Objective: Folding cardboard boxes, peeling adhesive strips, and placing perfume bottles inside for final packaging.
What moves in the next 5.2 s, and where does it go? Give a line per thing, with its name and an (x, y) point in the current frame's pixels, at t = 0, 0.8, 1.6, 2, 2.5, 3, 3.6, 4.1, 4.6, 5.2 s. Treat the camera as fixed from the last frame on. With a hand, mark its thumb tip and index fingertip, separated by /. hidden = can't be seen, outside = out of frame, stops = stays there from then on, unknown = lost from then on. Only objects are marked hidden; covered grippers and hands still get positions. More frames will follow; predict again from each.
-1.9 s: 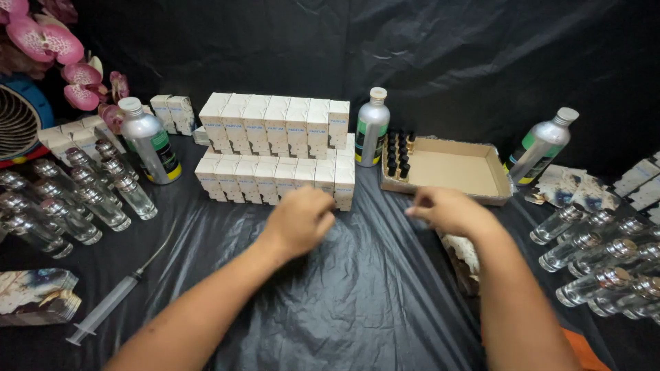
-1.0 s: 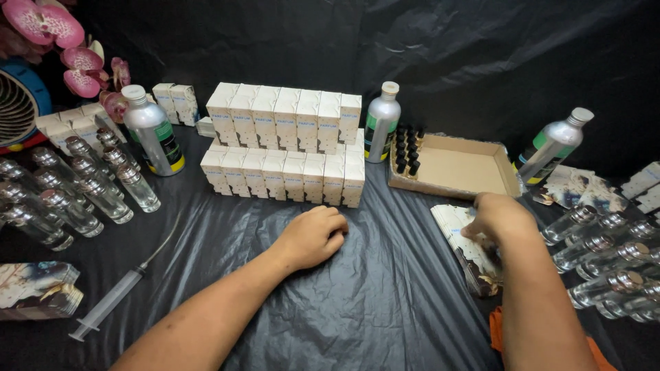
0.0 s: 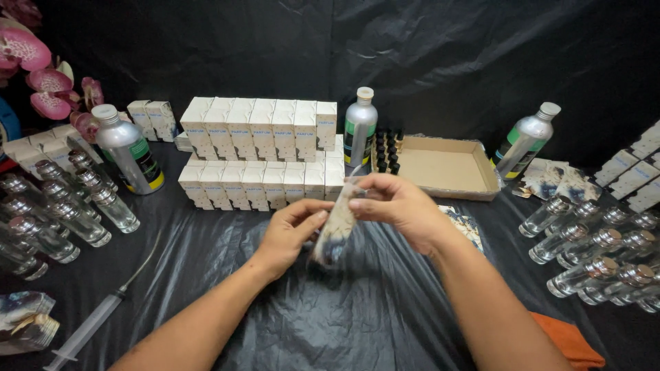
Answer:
white marble-patterned perfume box: (337, 226) (333, 199) (338, 198) (345, 201) (344, 199) (343, 199) (340, 193) (321, 208) (322, 212) (322, 206)
left hand: (326, 212)/(333, 203) (334, 222)/(332, 218) (337, 224)/(334, 221) (345, 232)/(342, 230) (342, 229)/(340, 226) (342, 229)/(339, 227) (327, 215)/(319, 206) (311, 200)/(307, 195) (318, 205)/(314, 200) (322, 200)/(318, 198)
right hand: (346, 207)/(348, 196) (320, 218)/(326, 210) (324, 217)/(327, 208) (348, 189)/(351, 178) (348, 187)/(351, 177) (339, 203)/(338, 194) (359, 187)/(371, 166) (325, 238)/(324, 231) (326, 245)/(323, 232) (327, 239)/(324, 226)

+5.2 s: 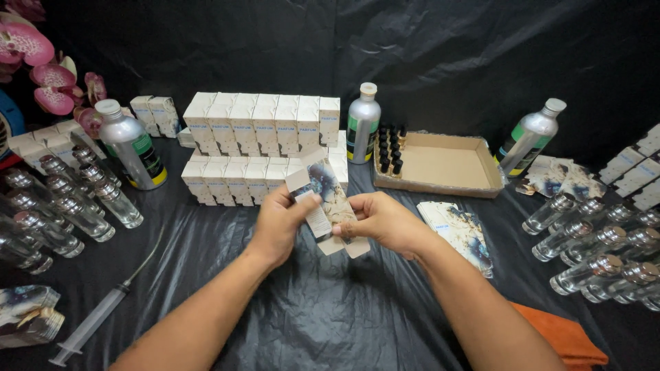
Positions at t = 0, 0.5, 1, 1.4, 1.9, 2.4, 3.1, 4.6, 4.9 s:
white marble-patterned perfume box: (325, 201) (322, 202) (323, 198) (324, 210) (334, 209) (336, 224) (344, 242) (352, 240) (353, 243)
left hand: (325, 196)/(320, 194) (321, 198)/(314, 196) (338, 217)/(330, 213) (304, 186)/(303, 188) (323, 208)/(314, 196) (333, 221)/(324, 184) (340, 235)/(347, 207) (350, 244)/(352, 203) (352, 246)/(354, 205)
right hand: (329, 234)/(326, 221) (326, 235)/(323, 221) (327, 228)/(326, 218) (328, 241)/(323, 228) (332, 237)/(325, 217) (342, 213)/(346, 179) (351, 189)/(343, 179) (350, 188)/(352, 179) (348, 191)/(352, 180)

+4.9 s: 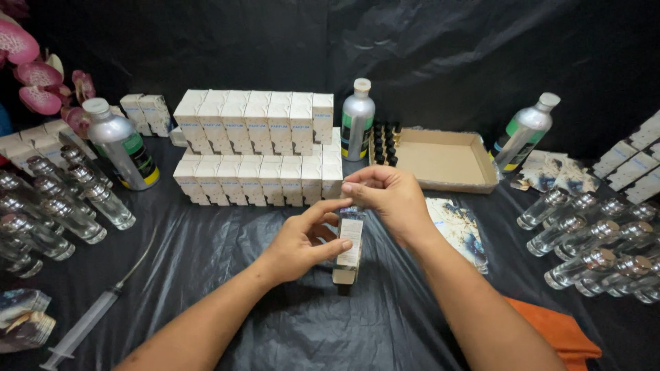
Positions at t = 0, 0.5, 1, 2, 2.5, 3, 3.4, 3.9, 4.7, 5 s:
white marble-patterned perfume box: (349, 241) (347, 236) (348, 239) (346, 238) (342, 234) (338, 230) (335, 232) (331, 230) (336, 197) (339, 211)
left hand: (348, 245)/(349, 203) (345, 242)/(346, 201) (345, 245)/(348, 203) (344, 244)/(345, 201) (340, 238)/(341, 196) (336, 232)/(333, 191) (332, 233)/(327, 190) (328, 229)/(325, 185) (323, 218)/(307, 182) (341, 239)/(319, 172)
right hand: (343, 189)/(346, 178) (347, 185)/(347, 175) (345, 189)/(346, 178) (346, 188)/(348, 176) (351, 183)/(343, 171) (346, 191)/(337, 188) (348, 191)/(340, 190) (343, 194)/(332, 192) (347, 196)/(366, 139) (337, 202)/(343, 166)

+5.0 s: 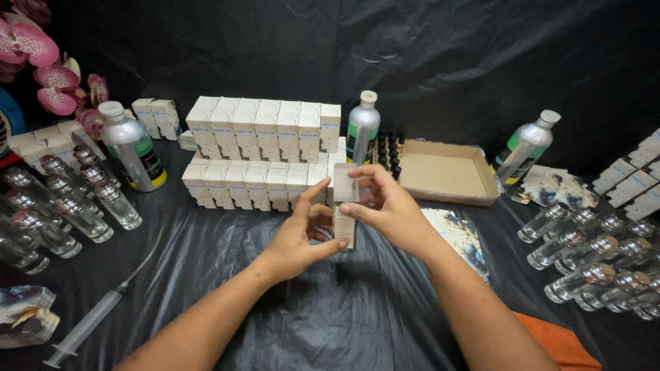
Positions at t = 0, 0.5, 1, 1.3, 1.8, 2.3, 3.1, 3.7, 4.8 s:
white marble-patterned perfume box: (344, 218) (342, 231) (352, 247) (349, 246) (350, 246) (351, 249) (349, 248) stops
left hand: (346, 246)/(326, 180) (343, 240)/(343, 202) (350, 253)/(355, 217) (347, 250)/(352, 216) (348, 250)/(354, 215) (350, 253)/(358, 217) (347, 251)/(354, 216) stops
right hand: (343, 210)/(350, 175) (342, 224)/(346, 199) (346, 202)/(345, 186) (348, 198)/(349, 188) (347, 197)/(348, 188) (345, 202)/(348, 191) (350, 198)/(349, 186) stops

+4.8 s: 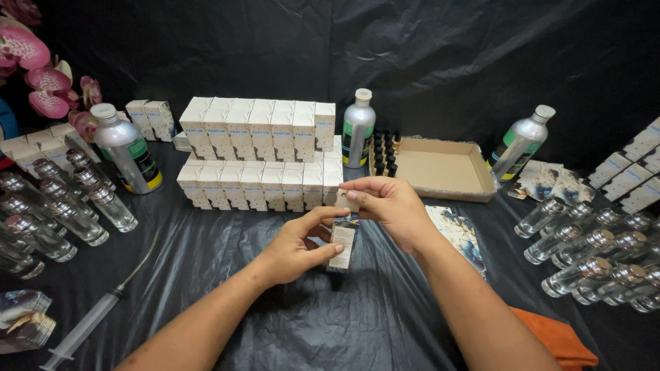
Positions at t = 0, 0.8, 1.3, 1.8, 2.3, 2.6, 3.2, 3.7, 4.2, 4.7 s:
white marble-patterned perfume box: (341, 244) (334, 237) (339, 230) (342, 226) (340, 226) (342, 226) (330, 223) stops
small black-capped perfume bottle: (396, 141) (396, 141) (396, 141) (396, 141) (402, 136) (417, 123) (332, 183) (327, 199) hidden hidden
left hand: (341, 247)/(347, 213) (332, 243)/(337, 204) (335, 238)/(320, 189) (343, 235)/(332, 196) (339, 236)/(333, 197) (342, 234)/(335, 196) (330, 236)/(326, 199) (331, 233)/(326, 198) (325, 230)/(317, 180) (325, 234)/(319, 189)
right hand: (347, 196)/(344, 185) (338, 216)/(341, 171) (357, 202)/(357, 162) (413, 142)/(413, 127) (400, 140)/(404, 133) (420, 118)/(421, 111) (348, 169)/(346, 155) (331, 191)/(330, 180) (327, 212)/(322, 182) (333, 192)/(325, 185)

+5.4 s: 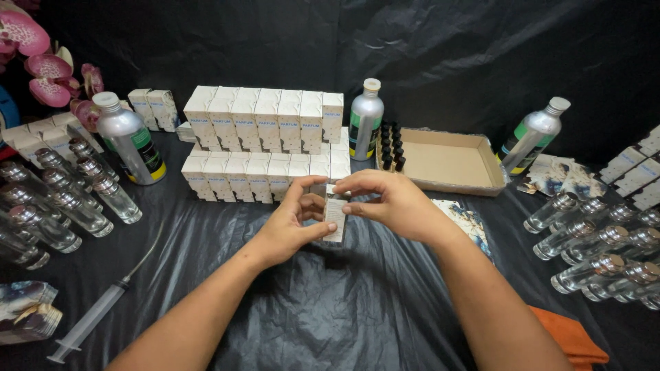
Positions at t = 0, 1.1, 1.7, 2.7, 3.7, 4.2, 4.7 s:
white marble-patterned perfume box: (335, 215) (342, 162) (335, 132) stops
left hand: (334, 226)/(327, 180) (295, 183)/(300, 169) (267, 168)/(271, 154) (238, 157)/(238, 144) (239, 159)/(238, 145) (217, 148)/(217, 138) (212, 140)/(187, 129)
right hand: (343, 209)/(333, 187) (339, 188)/(350, 137) (334, 144)/(339, 103) (323, 150)/(339, 125) (322, 150)/(339, 130) stops

